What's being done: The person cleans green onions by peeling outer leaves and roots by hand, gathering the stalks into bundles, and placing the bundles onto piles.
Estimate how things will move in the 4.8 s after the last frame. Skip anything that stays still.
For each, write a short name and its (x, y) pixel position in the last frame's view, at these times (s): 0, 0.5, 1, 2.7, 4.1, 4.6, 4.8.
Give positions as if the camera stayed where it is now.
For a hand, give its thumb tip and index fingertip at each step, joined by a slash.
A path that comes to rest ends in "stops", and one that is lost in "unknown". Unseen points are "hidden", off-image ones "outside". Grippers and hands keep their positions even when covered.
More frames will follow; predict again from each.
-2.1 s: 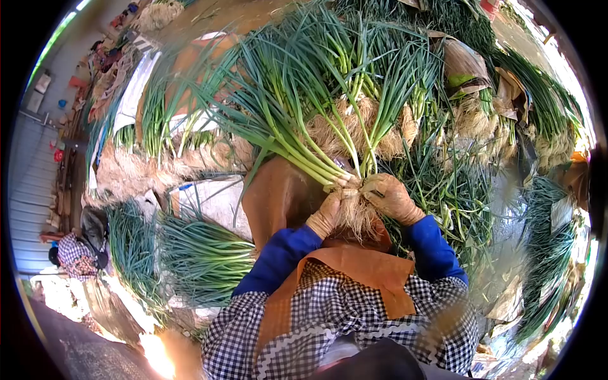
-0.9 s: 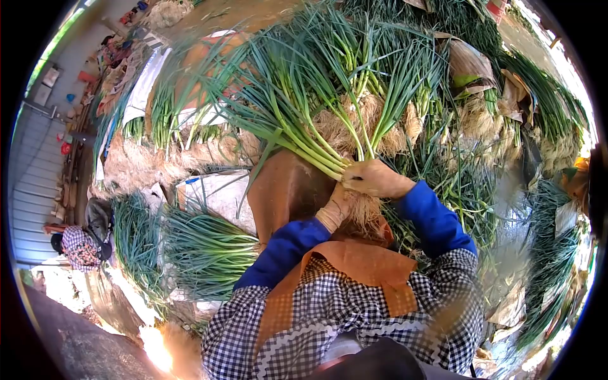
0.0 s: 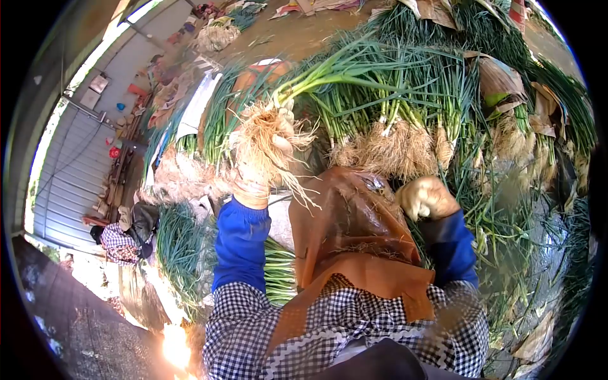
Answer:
bunch of green onions: (295, 100) (280, 96) (182, 95) (255, 285) hidden hidden hidden
left hand: (250, 114)/(282, 101) (226, 120)/(263, 104) (84, 125)/(137, 78) (278, 302)/(276, 301) (232, 275)/(234, 273) (395, 227)/(413, 215) (387, 194)/(392, 187)
right hand: (422, 193)/(412, 206) (352, 230)/(355, 244) (292, 113)/(293, 109) (369, 134)/(368, 129) (441, 221)/(438, 218) (413, 136)/(423, 142) (396, 116)/(408, 118)

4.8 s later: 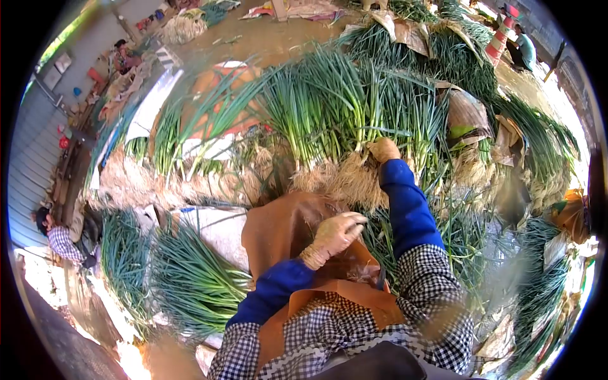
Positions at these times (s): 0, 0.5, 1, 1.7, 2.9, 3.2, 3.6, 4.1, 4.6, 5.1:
bunch of green onions: (371, 123) (372, 171) (372, 169) (362, 158) (365, 173) (360, 170) (351, 164) (354, 164) (308, 145) (333, 174)
left hand: (360, 227)/(364, 219) (373, 232)/(377, 231) (367, 230)/(371, 227) (350, 215)/(360, 218) (340, 215)/(341, 217) (339, 215)/(339, 217) (325, 207)/(330, 207) (326, 204)/(331, 209) (322, 188)/(329, 179) (362, 226)/(365, 226)
right hand: (366, 143)/(376, 145) (374, 187)/(370, 191) (370, 177)/(367, 179) (419, 242)/(424, 244) (352, 189)/(349, 188) (360, 188)/(358, 188) (372, 271)/(366, 268) (344, 228)/(347, 228) (352, 130)/(365, 128) (362, 182)/(371, 188)

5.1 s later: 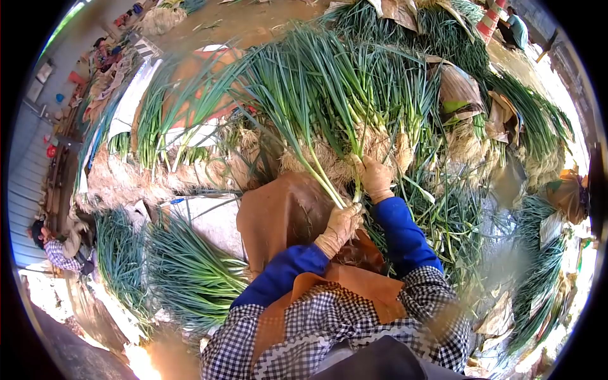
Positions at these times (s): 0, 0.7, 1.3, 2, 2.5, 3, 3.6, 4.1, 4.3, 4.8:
bunch of green onions: (323, 152) (329, 157) (322, 151) (321, 149) (323, 149) (328, 148) (330, 138) (275, 144) (305, 160) (321, 158)
left hand: (357, 206)/(360, 205) (356, 203)/(356, 205) (342, 198)/(343, 197) (345, 199)/(345, 195) (338, 192)/(347, 190) (359, 203)/(354, 199) (351, 196)/(357, 195) (325, 184)/(328, 177) (363, 201)/(371, 200) (364, 212)/(364, 206)
right hand: (355, 160)/(365, 165) (390, 207)/(399, 207) (381, 252)/(379, 255) (358, 164)/(347, 170) (401, 253)/(406, 244) (354, 139)/(368, 136) (420, 225)/(424, 224) (381, 115)/(386, 115) (370, 176)/(365, 172) (362, 206)/(376, 213)

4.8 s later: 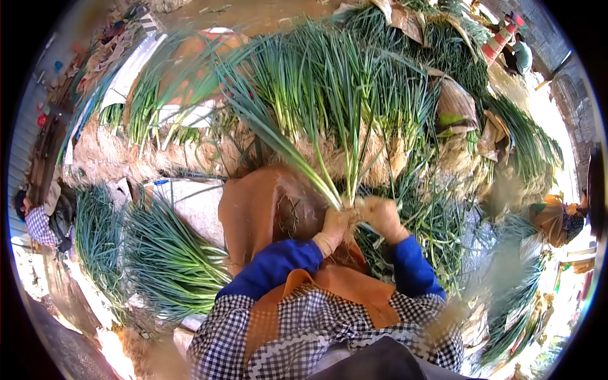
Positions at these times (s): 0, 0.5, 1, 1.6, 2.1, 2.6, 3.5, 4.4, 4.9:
bunch of green onions: (318, 152) (319, 154) (312, 150) (316, 152) (316, 153) (317, 152) (281, 140) (300, 152) (301, 145)
left hand: (356, 210)/(356, 204) (347, 201)/(351, 199) (334, 198)/(344, 199) (345, 203)/(352, 201) (346, 203)/(347, 195) (344, 196)/(349, 195) (323, 184)/(332, 178) (338, 202)/(341, 197) (340, 201)/(344, 199)
right hand: (356, 203)/(369, 212) (376, 221)/(373, 232) (350, 170)/(346, 172) (353, 157)/(355, 161) (351, 168)/(360, 170) (368, 197)/(368, 201) (369, 145)/(366, 134) (397, 220)/(405, 227) (340, 146)/(346, 146)

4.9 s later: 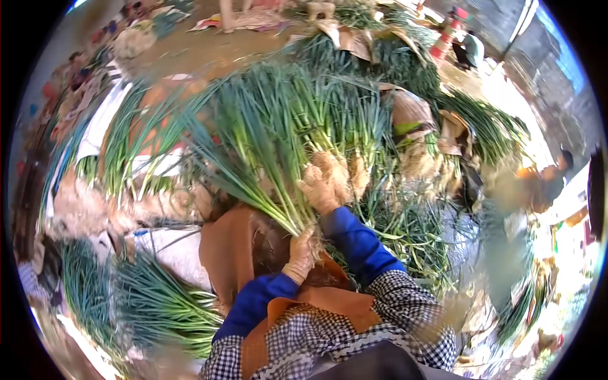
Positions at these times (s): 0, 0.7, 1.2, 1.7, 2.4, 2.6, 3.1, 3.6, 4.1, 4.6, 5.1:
bunch of green onions: (266, 180) (266, 184) (265, 184) (261, 184) (258, 183) (242, 183) (231, 179) (256, 191) (262, 191) (253, 189) (258, 189)
left hand: (311, 226)/(314, 224) (302, 223)/(313, 222) (297, 225)/(305, 223) (295, 225)/(300, 220) (293, 224)/(299, 221) (272, 219)/(276, 207) (267, 220)/(273, 204) (310, 231)/(312, 221) (302, 229)/(307, 221) (291, 228)/(296, 217) (304, 231)/(307, 221)
right hand: (302, 175)/(308, 174) (309, 195)/(305, 196) (324, 221)/(321, 230) (303, 211)/(305, 218) (300, 209)/(296, 205) (312, 191)/(313, 191) (317, 159)/(312, 159) (311, 194)/(321, 196) (398, 234)/(405, 235) (357, 258)/(361, 256) (296, 190)/(291, 198)

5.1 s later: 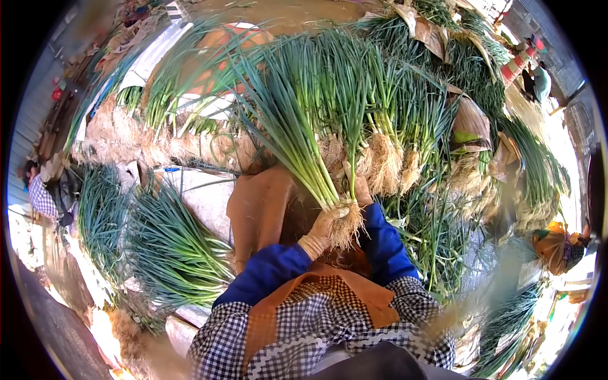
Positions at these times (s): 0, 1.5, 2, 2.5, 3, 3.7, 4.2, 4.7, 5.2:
bunch of green onions: (309, 154) (303, 160) (303, 155) (303, 159) (302, 159) (278, 146) (309, 162) (315, 163) (313, 165)
left hand: (344, 210)/(350, 200) (330, 213)/(337, 205) (330, 212)/(338, 205) (332, 208)/(340, 201) (326, 207)/(331, 200) (312, 200)/(327, 181) (351, 217)/(356, 206) (343, 213)/(353, 204) (344, 214)/(353, 202)
right hand: (347, 166)/(338, 172) (360, 225)/(370, 233) (346, 163)/(338, 151) (363, 247)/(372, 249) (343, 204)/(343, 198) (375, 152)/(371, 155) (356, 181)/(366, 186) (378, 184)/(366, 187) (370, 184)/(361, 190)

